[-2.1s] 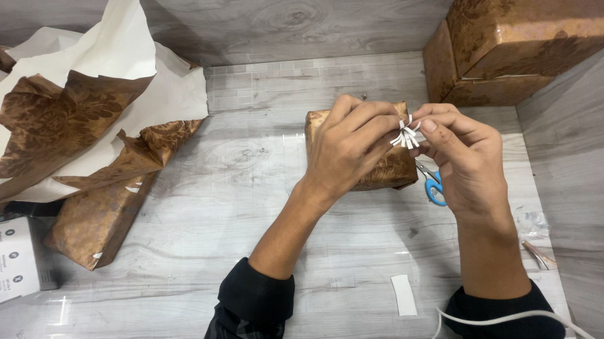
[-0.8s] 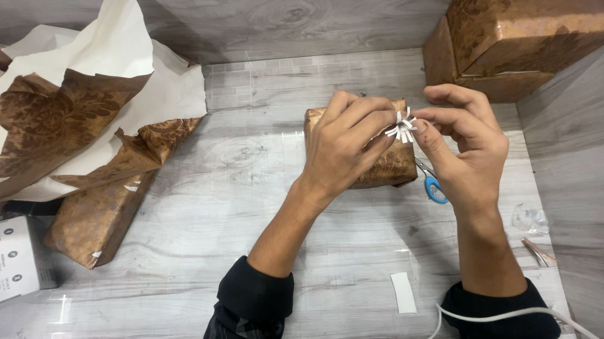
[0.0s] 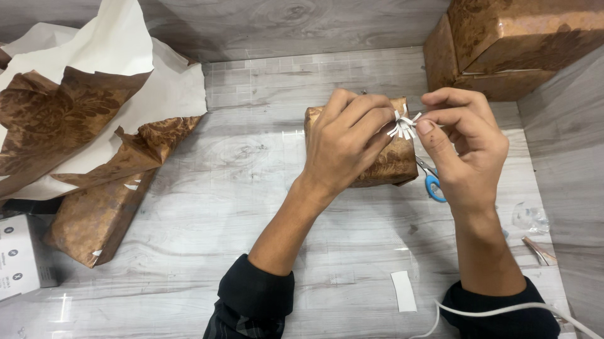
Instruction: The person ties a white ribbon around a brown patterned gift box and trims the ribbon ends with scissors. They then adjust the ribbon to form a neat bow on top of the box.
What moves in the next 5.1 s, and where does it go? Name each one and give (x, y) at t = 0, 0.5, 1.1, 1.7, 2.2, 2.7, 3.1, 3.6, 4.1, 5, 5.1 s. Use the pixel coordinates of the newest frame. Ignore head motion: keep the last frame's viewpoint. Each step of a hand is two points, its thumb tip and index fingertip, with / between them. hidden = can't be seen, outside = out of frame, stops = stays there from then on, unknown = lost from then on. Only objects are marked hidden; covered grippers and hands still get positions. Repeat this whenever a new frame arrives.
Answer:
right hand: (422, 122)/(422, 119) (434, 125)/(431, 114) (413, 127)/(420, 120) (426, 126)/(431, 124) (433, 124)/(424, 126) (428, 128)/(419, 131) (432, 123)/(415, 118) (426, 124)/(415, 123) (416, 122)/(418, 115) stops

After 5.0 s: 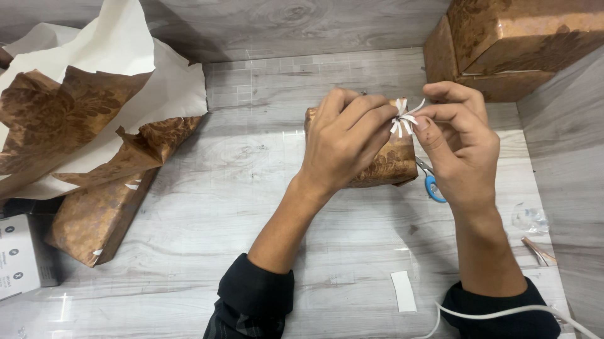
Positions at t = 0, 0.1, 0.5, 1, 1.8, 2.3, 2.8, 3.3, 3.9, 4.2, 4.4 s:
white fringed paper ribbon bow: (403, 118) (402, 115) (405, 121) (399, 132) (400, 134) (402, 135) (401, 132) (403, 134) (404, 120) stops
left hand: (394, 121)/(393, 109) (392, 124)/(394, 111) (399, 128)/(396, 115) (395, 128)/(387, 121) (395, 132)/(383, 130) (396, 139)/(385, 134) (392, 135)/(384, 130) (400, 133)/(387, 127) (397, 126)/(383, 127) (391, 120)/(380, 121) (396, 122)/(383, 122)
right hand: (418, 122)/(417, 116) (417, 121)/(415, 116) (415, 128)/(425, 118) (421, 129)/(427, 126) (426, 123)/(416, 133) (425, 123)/(427, 124) (436, 126)/(428, 111) (417, 127)/(410, 121) (439, 120)/(441, 115) (413, 136)/(409, 136) (412, 133)/(406, 127)

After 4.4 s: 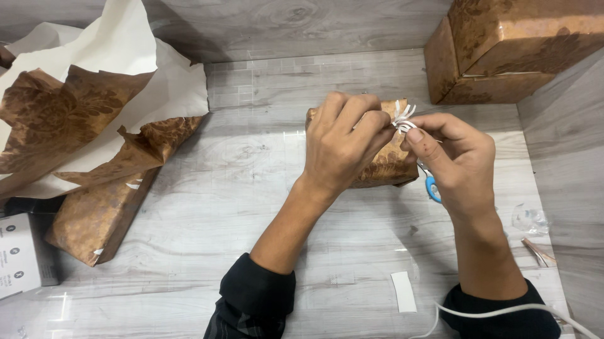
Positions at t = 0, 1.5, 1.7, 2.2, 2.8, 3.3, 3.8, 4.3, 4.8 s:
white fringed paper ribbon bow: (403, 118) (400, 133) (400, 135) (400, 131) (405, 136) (405, 132) (405, 131) (402, 134) (372, 104)
left hand: (396, 122)/(384, 122) (389, 134)/(399, 124) (395, 138)/(405, 129) (399, 139)/(406, 130) (404, 142)/(410, 135) (405, 143)/(409, 132) (401, 143)/(408, 137) (398, 141)/(405, 136) (375, 115)/(382, 104)
right hand: (412, 133)/(407, 127) (438, 132)/(443, 122) (407, 140)/(415, 128) (404, 143)/(411, 127) (409, 133)/(411, 122) (402, 141)/(418, 123) (404, 150)/(404, 142) (407, 146)/(405, 119) (439, 112)/(441, 98)

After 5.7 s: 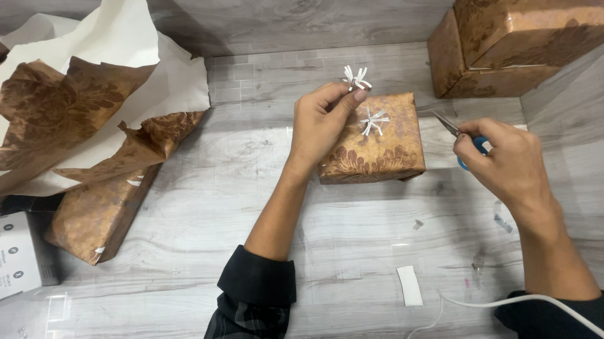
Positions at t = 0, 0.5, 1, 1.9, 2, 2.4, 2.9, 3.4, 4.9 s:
white fringed paper ribbon bow: (356, 80) (364, 93) (367, 92) (361, 93) stops
blue-handled scissors: (462, 139) (404, 160) (402, 164) (400, 165) (399, 165) (398, 163) (398, 164) (395, 161) (399, 157)
left hand: (362, 95)/(364, 94) (364, 106)/(363, 107) stops
right hand: (462, 137)/(462, 127) (418, 163)/(404, 157) (405, 170)/(395, 158) (407, 170)/(394, 162) (408, 170)/(392, 160) (404, 165)/(391, 160) (399, 168)/(390, 161) (397, 165)/(392, 155) (397, 173)/(381, 151)

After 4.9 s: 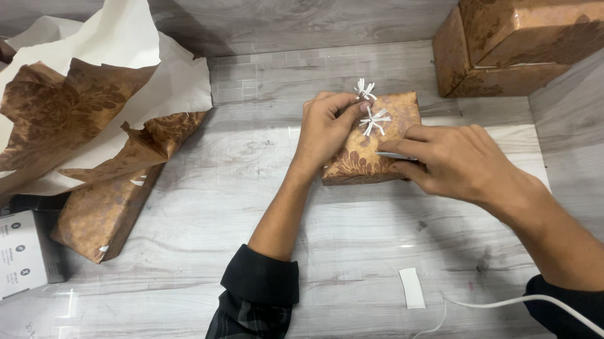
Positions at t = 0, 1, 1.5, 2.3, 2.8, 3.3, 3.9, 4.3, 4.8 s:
blue-handled scissors: (401, 156) (424, 144) (411, 166) (396, 163) (440, 155) (442, 174) (445, 168) (456, 144) (439, 134)
right hand: (399, 172)/(384, 150) (424, 142)/(419, 138) (412, 172)/(397, 158) (398, 171)/(389, 158) (420, 148)/(415, 132) (436, 158)/(431, 142) (452, 180)/(459, 172) (456, 158)/(461, 139) (452, 154)/(471, 130)

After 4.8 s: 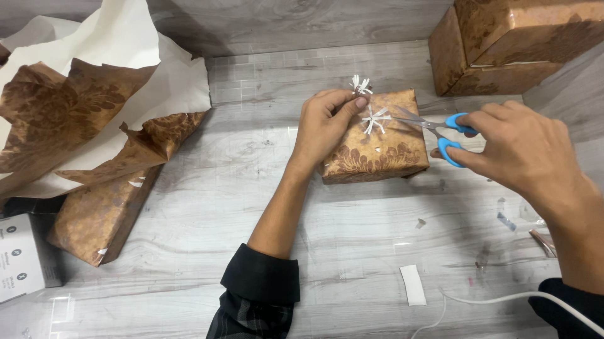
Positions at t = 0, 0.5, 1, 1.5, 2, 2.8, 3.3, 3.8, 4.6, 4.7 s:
white fringed paper ribbon bow: (361, 87) (361, 90) (360, 91) (364, 93) (363, 92) (364, 93) (367, 97) stops
blue-handled scissors: (437, 131) (427, 129) (421, 127) (420, 123) (425, 125) (418, 123) stops
left hand: (363, 103)/(366, 104) (362, 106)/(363, 106) (361, 107)/(362, 105) (364, 110)/(365, 107) (364, 109)/(365, 107) (367, 110)/(367, 107) stops
right hand: (450, 150)/(468, 127) (443, 142)/(452, 117) (439, 140)/(445, 116) (438, 134)/(441, 115) (442, 137)/(446, 118) (435, 135)/(440, 117) (436, 135)/(448, 123) (435, 136)/(453, 126) stops

